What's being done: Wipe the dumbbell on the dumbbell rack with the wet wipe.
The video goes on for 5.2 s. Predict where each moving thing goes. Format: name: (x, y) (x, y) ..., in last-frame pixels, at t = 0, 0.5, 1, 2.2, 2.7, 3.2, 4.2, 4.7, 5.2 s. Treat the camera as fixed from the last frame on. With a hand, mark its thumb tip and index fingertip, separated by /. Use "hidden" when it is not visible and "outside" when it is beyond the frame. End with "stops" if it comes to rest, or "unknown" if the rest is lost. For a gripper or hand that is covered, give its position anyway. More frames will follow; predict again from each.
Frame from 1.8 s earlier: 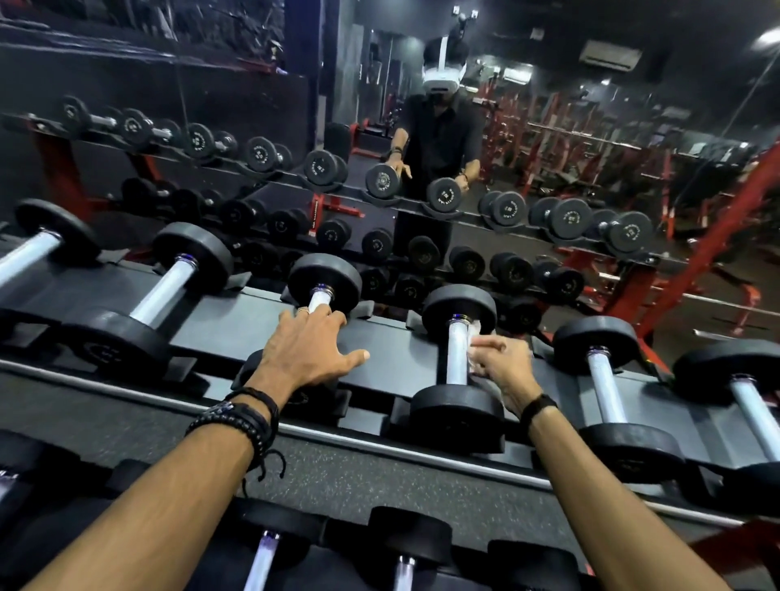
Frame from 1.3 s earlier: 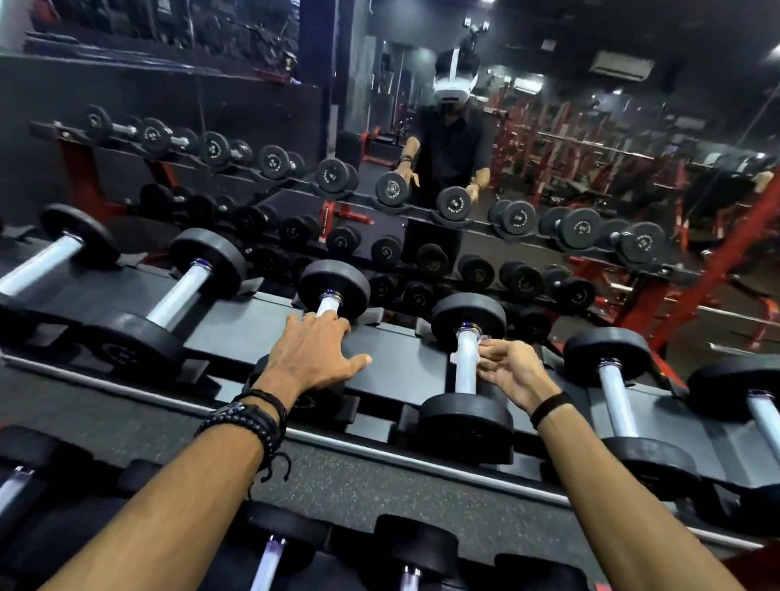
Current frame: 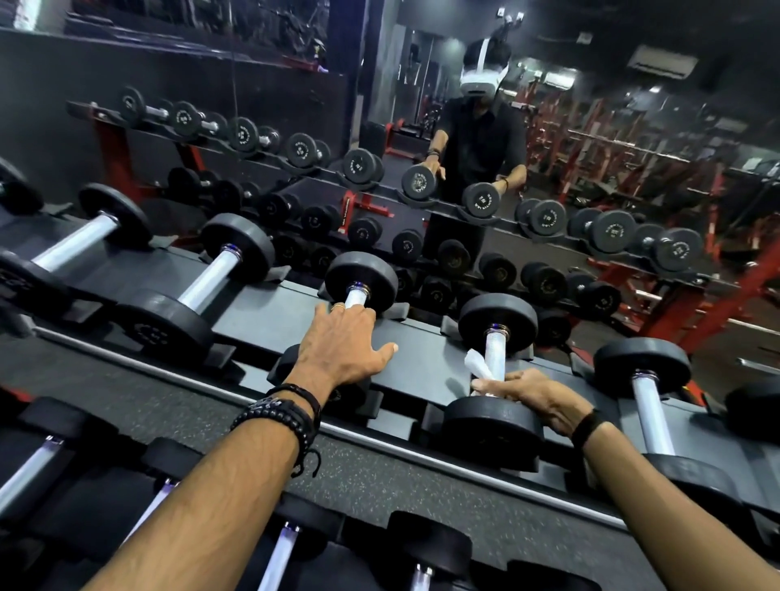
white wet wipe: (479, 367) (507, 374) (501, 322) (485, 338) (483, 340) (501, 343) (489, 341) (490, 330) (494, 341)
left hand: (393, 341)/(366, 328) (395, 340)/(367, 327) (396, 340)/(367, 328) (394, 341)/(366, 328) (395, 342)/(369, 332) (398, 345)/(369, 339) (398, 346)/(365, 342) (395, 344)/(364, 338) (395, 359)/(366, 340)
right hand: (474, 392)/(492, 400) (500, 402)/(510, 402) (506, 331)/(503, 336) (466, 345)/(470, 344) (486, 326)/(512, 359) (509, 334)/(513, 364) (507, 348)/(492, 347) (505, 327)/(502, 350) (495, 340)/(495, 340)

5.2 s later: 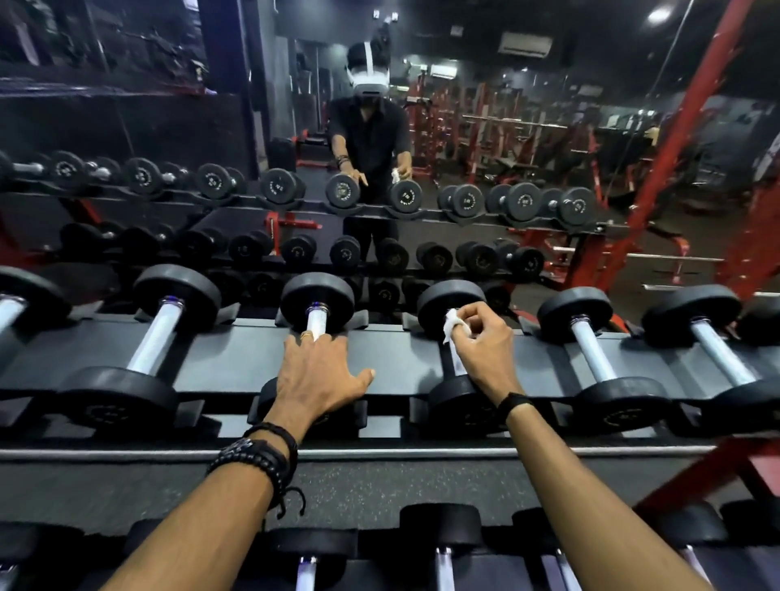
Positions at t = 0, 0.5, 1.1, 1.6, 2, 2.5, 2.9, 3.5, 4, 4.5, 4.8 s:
white wet wipe: (455, 324) (448, 331) (427, 322) (373, 326) (320, 368) (303, 369) (306, 371) (313, 371) (324, 366) (323, 369) (310, 371)
left hand: (371, 366)/(338, 355) (373, 362)/(339, 357) (378, 361)/(351, 348) (178, 325)/(175, 319) (176, 326)/(170, 312) (174, 339)/(169, 315) (170, 340)/(168, 314) stops
right hand: (455, 323)/(455, 323) (458, 332)/(443, 327) (435, 338)/(428, 329) (375, 337)/(377, 334) (316, 375)/(328, 372) (298, 383)/(313, 379) (303, 384)/(303, 380) (320, 378)/(324, 375) (338, 372)/(326, 363) (305, 338)/(314, 346) (290, 307)/(307, 336)

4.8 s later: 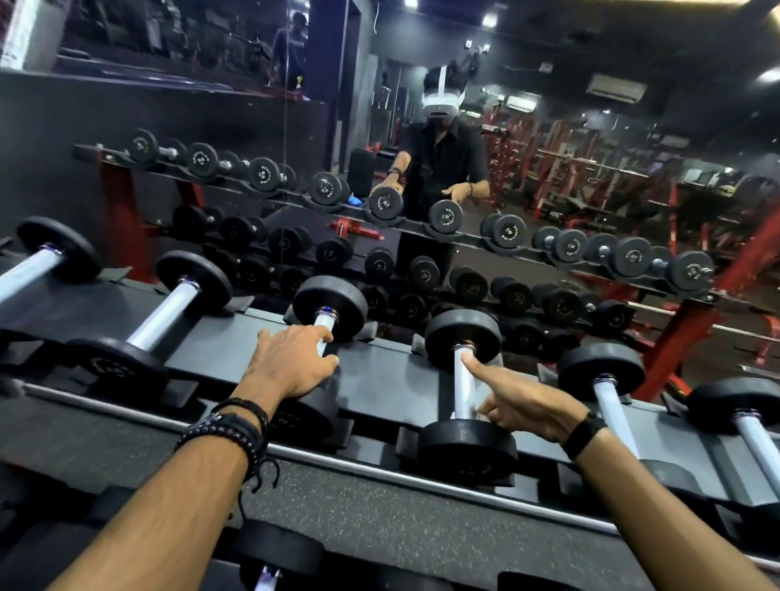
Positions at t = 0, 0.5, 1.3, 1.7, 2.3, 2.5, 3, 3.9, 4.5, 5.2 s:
white wet wipe: (469, 416) (462, 413) (445, 416) (458, 413) (454, 403) (456, 371) (454, 376) (478, 389) (479, 404) (447, 385)
right hand: (463, 347)/(460, 375) (437, 378)/(444, 400) (446, 423)/(445, 402) (478, 419)/(476, 386) (468, 420)/(482, 422) (460, 382)/(470, 380) (472, 393)/(475, 395) (480, 394)/(482, 394) (481, 411)/(481, 415) (482, 375)/(475, 371)

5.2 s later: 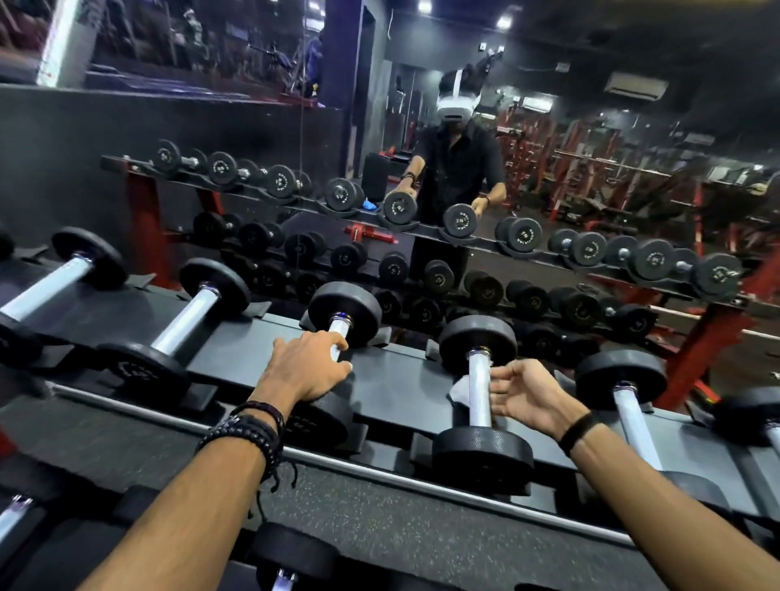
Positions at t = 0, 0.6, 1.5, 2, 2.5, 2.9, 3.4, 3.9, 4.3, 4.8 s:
white wet wipe: (462, 391) (472, 378) (486, 401) (490, 370) (479, 347) (501, 358) (504, 363) (503, 365) (456, 375) (466, 380)
right hand: (497, 381)/(491, 377) (449, 367)/(457, 369) (481, 420)/(491, 421) (486, 377)/(494, 377) (489, 361)/(483, 357) (488, 365)/(489, 369) (484, 368)/(501, 372) (486, 369)/(500, 372) (472, 364)/(474, 366) (453, 360)/(470, 378)

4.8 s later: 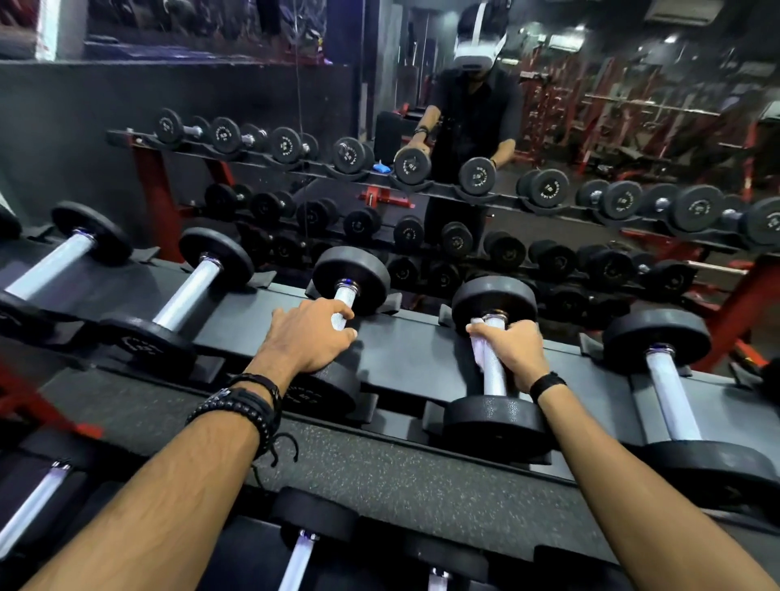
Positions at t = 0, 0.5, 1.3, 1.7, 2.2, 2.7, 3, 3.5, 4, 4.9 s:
white wet wipe: (481, 346) (472, 339) (489, 323) (483, 322) (487, 318) (500, 316) (513, 318) (484, 304) (440, 350) (447, 345)
left hand: (353, 324)/(352, 309) (352, 322)/(351, 309) (353, 321)/(351, 308) (353, 321)/(351, 308) (351, 320)/(350, 311) (352, 321)/(350, 309) (351, 322)/(350, 312) (346, 322)/(347, 313) (345, 321)/(343, 317) (333, 313)/(332, 323)
right hand: (468, 326)/(486, 344) (484, 315)/(518, 347) (511, 330)/(500, 325) (471, 320)/(505, 325) (492, 308)/(502, 323) (513, 318)/(511, 331) (517, 325)/(513, 336) (498, 302)/(493, 318) (459, 336)/(464, 356) (474, 336)/(484, 354)

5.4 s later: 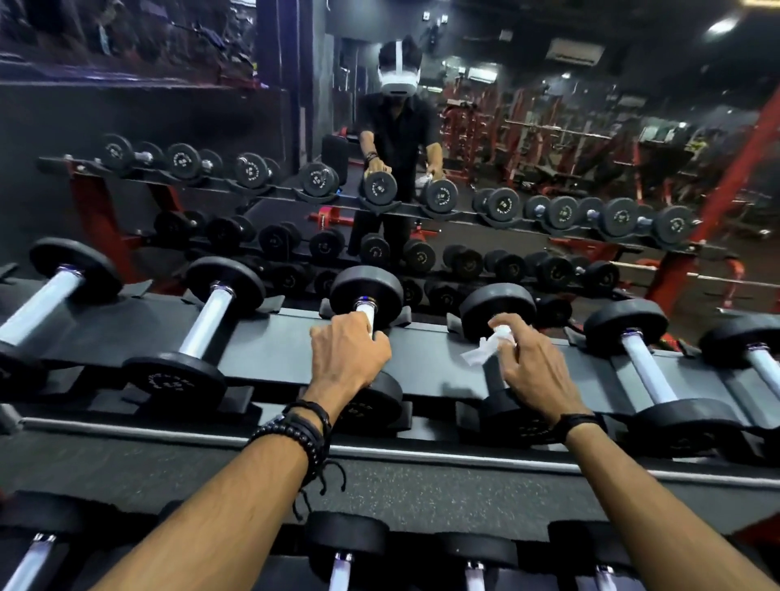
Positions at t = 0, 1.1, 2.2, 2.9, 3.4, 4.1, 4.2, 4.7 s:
white wet wipe: (487, 347) (332, 375) (378, 367) (370, 361) (343, 365) (363, 362) (359, 362) (356, 304)
left hand: (375, 328)/(367, 333) (243, 328)/(239, 307) (238, 326)/(229, 315) (241, 324)/(229, 315) (240, 324)/(226, 315) stops
right hand: (503, 343)/(491, 327) (341, 370)/(369, 368) (389, 378)/(371, 378) (346, 326)/(361, 346) (318, 350)/(339, 357) (365, 362)/(368, 354) (356, 362)/(365, 361) (355, 304)/(362, 309)

